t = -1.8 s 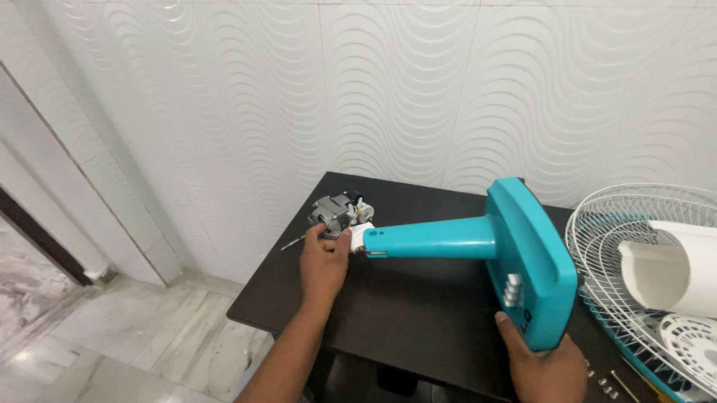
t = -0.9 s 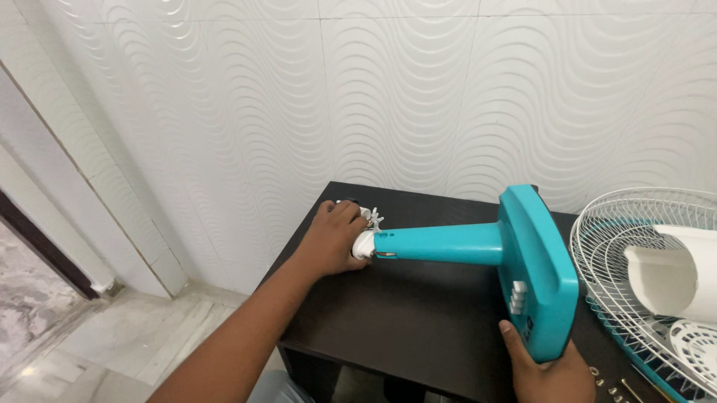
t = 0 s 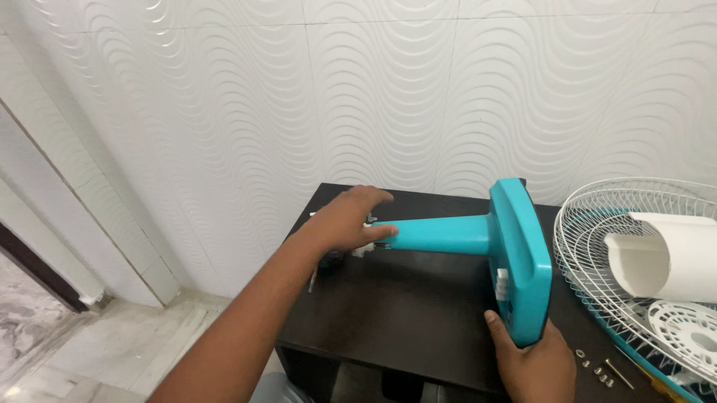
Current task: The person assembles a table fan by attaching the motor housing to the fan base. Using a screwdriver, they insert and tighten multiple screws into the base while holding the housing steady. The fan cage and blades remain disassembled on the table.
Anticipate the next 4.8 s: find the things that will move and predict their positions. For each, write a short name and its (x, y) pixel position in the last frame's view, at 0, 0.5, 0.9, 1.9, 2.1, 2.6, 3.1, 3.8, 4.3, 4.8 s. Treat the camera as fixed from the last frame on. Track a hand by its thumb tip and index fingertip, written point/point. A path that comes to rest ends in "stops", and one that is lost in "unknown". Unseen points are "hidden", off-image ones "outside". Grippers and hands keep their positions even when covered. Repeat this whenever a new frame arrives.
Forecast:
teal fan base with stand: (493, 246) (492, 241) (476, 238) (471, 241) (469, 241) (473, 232) (477, 223) (478, 220) stops
metal fan motor assembly: (334, 249) (333, 247) (317, 250) (290, 237) (290, 236) (287, 242) (290, 248) (292, 240) stops
white power cord: hidden hidden outside outside (534, 317) (537, 293) outside outside (544, 330) (546, 331)
left hand: (390, 234)/(386, 198) (385, 259)/(386, 228) (376, 255)/(372, 228) (360, 251)/(356, 219) (359, 247)/(357, 213) (360, 249)/(352, 213) (373, 264)/(353, 217) (350, 274)/(358, 208) (354, 265)/(356, 207) (367, 259)/(358, 210)
right hand: (490, 317)/(515, 325) (491, 317)/(517, 323) (471, 317)/(496, 295) (505, 337)/(542, 292) (539, 325)/(551, 305) (531, 318)/(533, 313) (518, 309)/(535, 294) (523, 304)/(539, 289) stops

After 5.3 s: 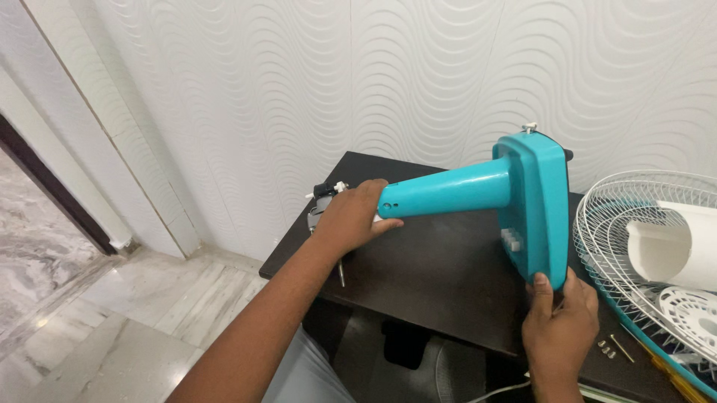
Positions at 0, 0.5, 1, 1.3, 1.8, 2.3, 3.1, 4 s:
white power cord: (510, 387) (509, 387) (510, 387) (511, 384) (509, 386) (577, 256) (567, 299) (567, 299)
right hand: (539, 277)/(554, 268) (542, 275)/(561, 273) (545, 270)/(560, 268) (547, 275)/(563, 271) (545, 277)/(566, 269) (546, 282)/(575, 274) (659, 373)/(672, 366) (630, 364)/(635, 364)

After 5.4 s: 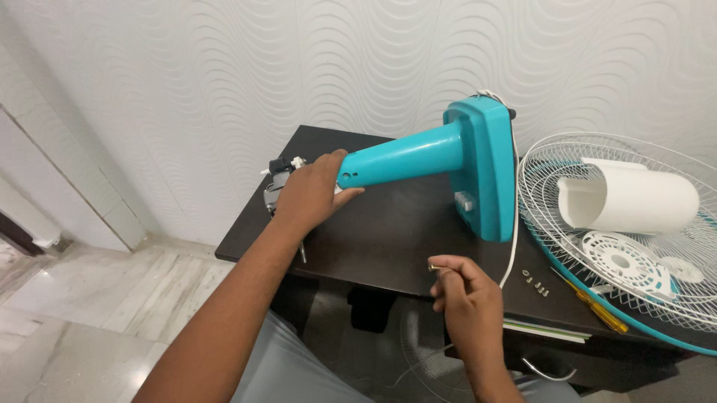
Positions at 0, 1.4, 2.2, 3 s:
long metal screw: (438, 268) (354, 199) (352, 181) hidden
right hand: (444, 267)/(430, 262) (352, 206)/(350, 196) (355, 188)/(361, 180) (348, 181)/(350, 174)

